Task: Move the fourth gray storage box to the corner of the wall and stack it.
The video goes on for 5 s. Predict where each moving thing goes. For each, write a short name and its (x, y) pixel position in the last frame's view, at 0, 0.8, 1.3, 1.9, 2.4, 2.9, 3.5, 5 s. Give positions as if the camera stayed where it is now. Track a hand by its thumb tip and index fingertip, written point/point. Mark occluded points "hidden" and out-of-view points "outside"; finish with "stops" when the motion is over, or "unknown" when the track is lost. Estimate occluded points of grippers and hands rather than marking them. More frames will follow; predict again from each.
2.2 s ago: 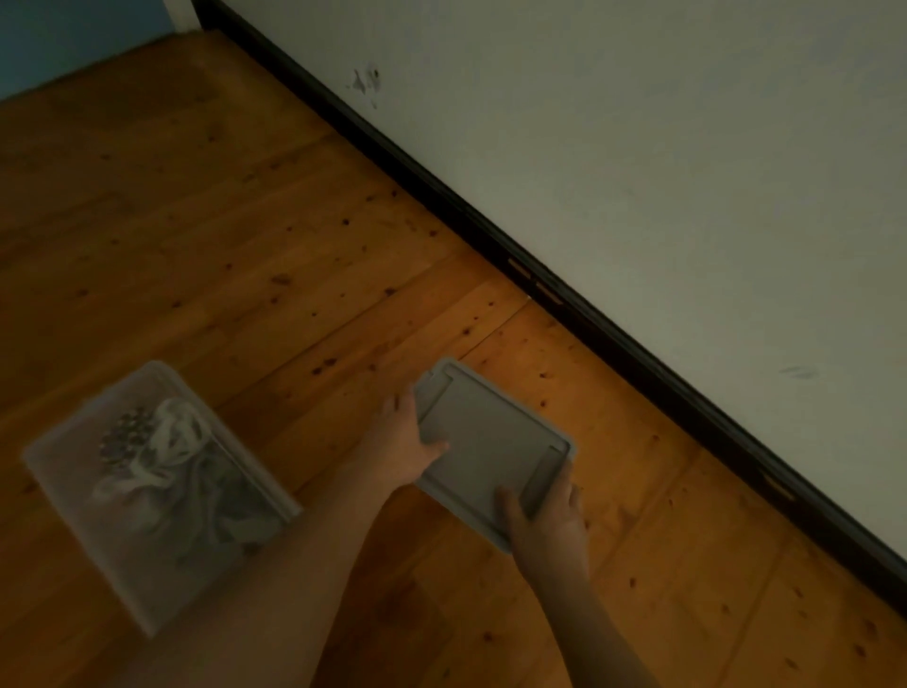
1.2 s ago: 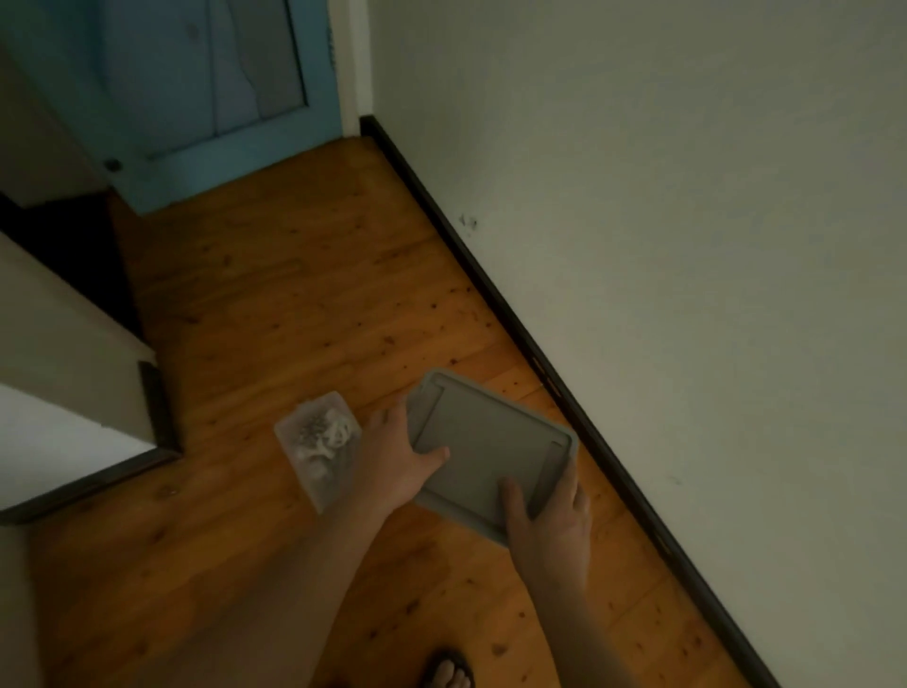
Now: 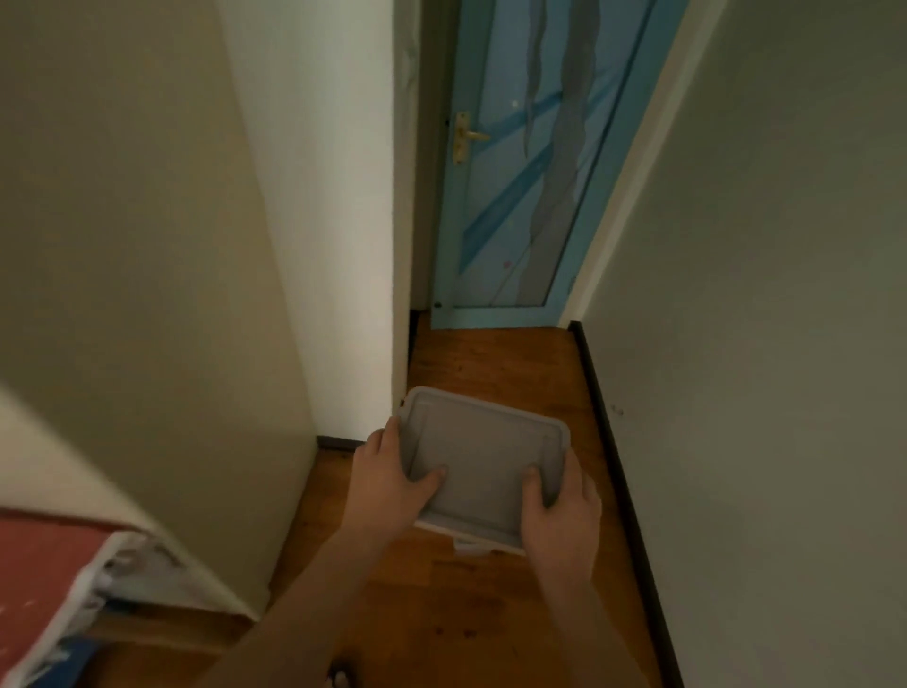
gray-lidded storage box: (482, 467) outside hidden hidden hidden hidden hidden outside
left hand: (446, 461)/(393, 410) outside unknown
right hand: (531, 469)/(570, 447) outside unknown

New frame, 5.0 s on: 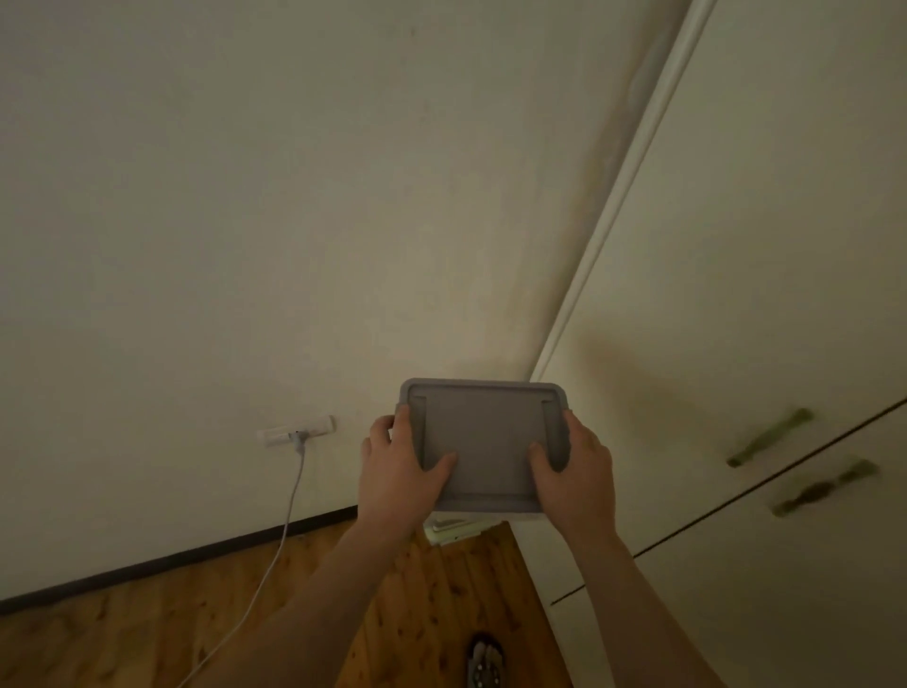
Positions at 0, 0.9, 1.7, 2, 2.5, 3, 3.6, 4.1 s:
gray-lidded storage box: (483, 444) (493, 413) (475, 444) (473, 453) stops
left hand: (453, 446)/(403, 398) (467, 427)/(448, 400) (444, 455)/(439, 433) (449, 461)/(436, 437) (457, 475)/(436, 441) (466, 461)/(446, 437) (480, 407)/(444, 383) (456, 415)/(428, 386)
right hand: (536, 442)/(569, 409) (531, 401)/(539, 374) (509, 440)/(513, 414) (506, 446)/(512, 421) (509, 452)/(515, 428) (511, 445)/(520, 426) (535, 388)/(542, 378) (541, 405)/(559, 394)

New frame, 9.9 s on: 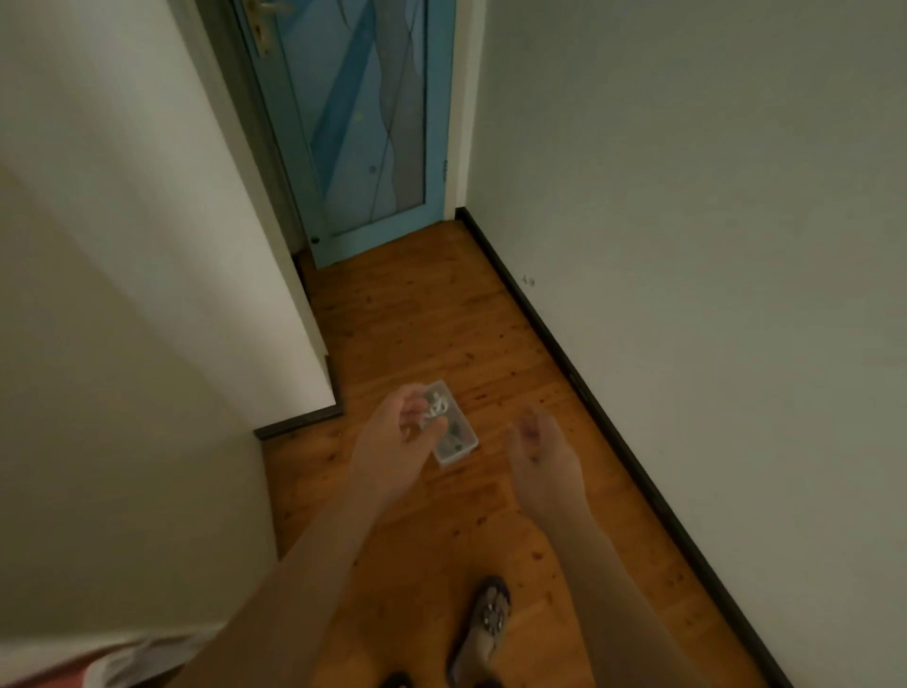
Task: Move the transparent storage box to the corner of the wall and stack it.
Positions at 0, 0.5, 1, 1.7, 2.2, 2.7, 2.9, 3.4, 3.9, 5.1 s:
transparent storage box with cables: (446, 424) (446, 424) (446, 424) (446, 424) (443, 424) (441, 428) (441, 424) (449, 386) (446, 325) (297, 551)
left hand: (443, 413)/(425, 379) (474, 298)/(452, 284) (452, 308)/(438, 296) (443, 382)/(436, 364) (440, 395)/(433, 379) (435, 397)/(429, 379) (432, 395)/(425, 381) (429, 362)/(416, 346) (409, 298)/(384, 285) (170, 660)/outside
right hand: (512, 421)/(531, 394) (515, 314)/(524, 306) (479, 337)/(489, 334) (460, 412)/(482, 412) (451, 432)/(477, 438) (452, 438)/(481, 436) (459, 438)/(482, 431) (480, 393)/(498, 381) (496, 315)/(513, 297) (360, 442)/(349, 392)

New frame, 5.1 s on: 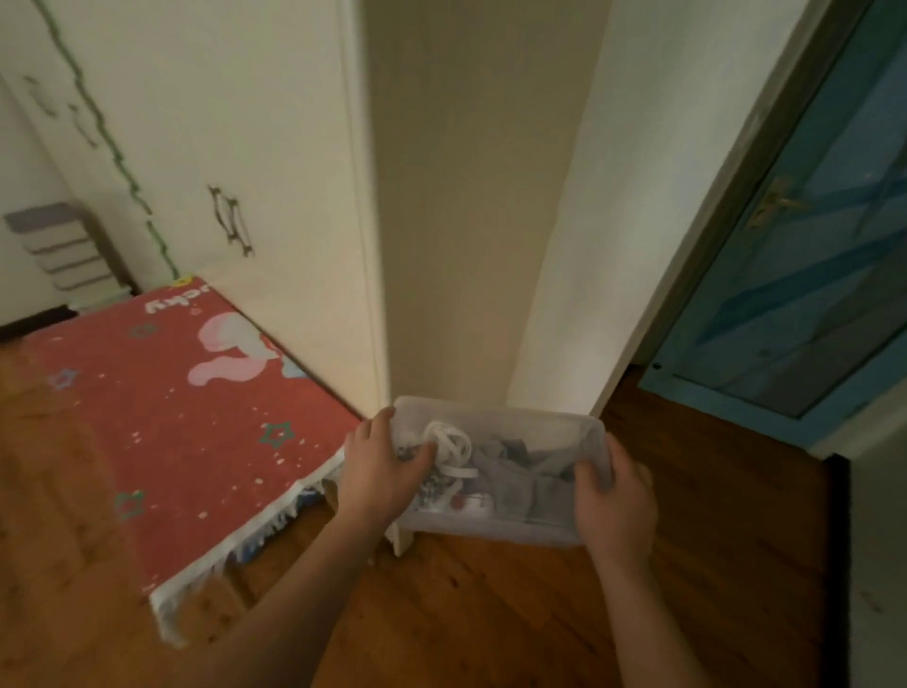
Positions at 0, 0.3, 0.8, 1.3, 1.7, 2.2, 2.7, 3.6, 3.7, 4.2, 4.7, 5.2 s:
transparent storage box with cables: (495, 471) (347, 532) (68, 554) outside outside outside outside outside outside outside outside outside
left hand: (429, 434)/(390, 402) (256, 502)/(209, 463) outside outside outside outside outside outside outside outside outside outside
right hand: (584, 458)/(606, 430) (443, 500)/(472, 465) (135, 492)/(180, 451) outside outside outside outside outside outside outside outside outside/(2, 112)

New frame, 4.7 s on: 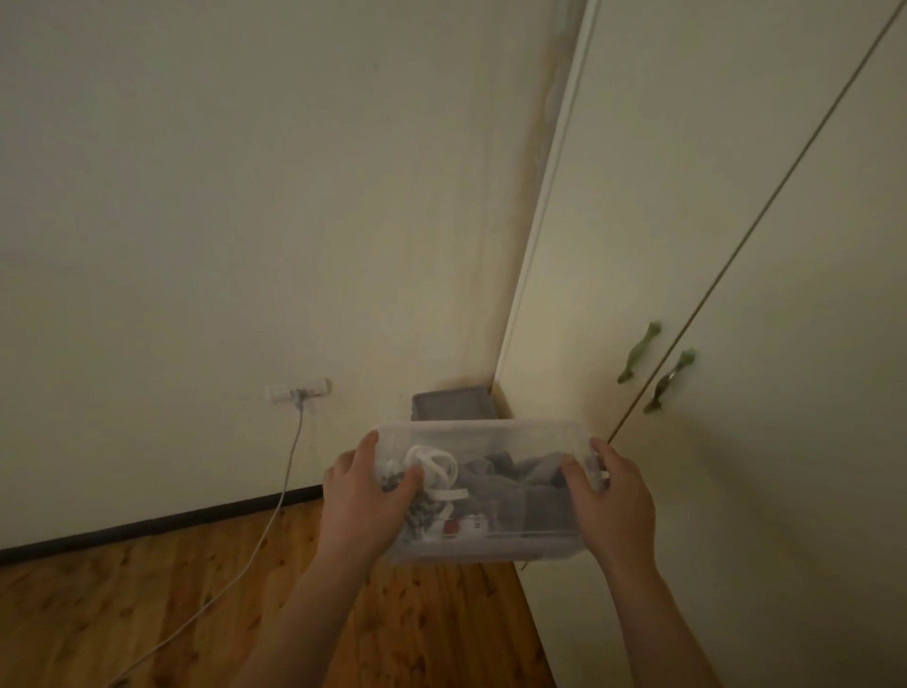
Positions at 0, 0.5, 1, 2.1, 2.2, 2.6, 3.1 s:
transparent storage box with cables: (486, 489) (468, 390) (459, 347) (461, 377) (460, 378) stops
left hand: (416, 458)/(373, 424) (417, 366)/(386, 349) (417, 331)/(391, 319) (424, 384)/(414, 366) (422, 384)/(414, 366) (425, 389)/(415, 369) (424, 393)/(415, 373)
right hand: (567, 455)/(591, 433) (532, 369)/(555, 359) (509, 328)/(529, 323) (492, 371)/(498, 363) (491, 371)/(502, 360) (494, 375)/(506, 364) (491, 379)/(505, 364)

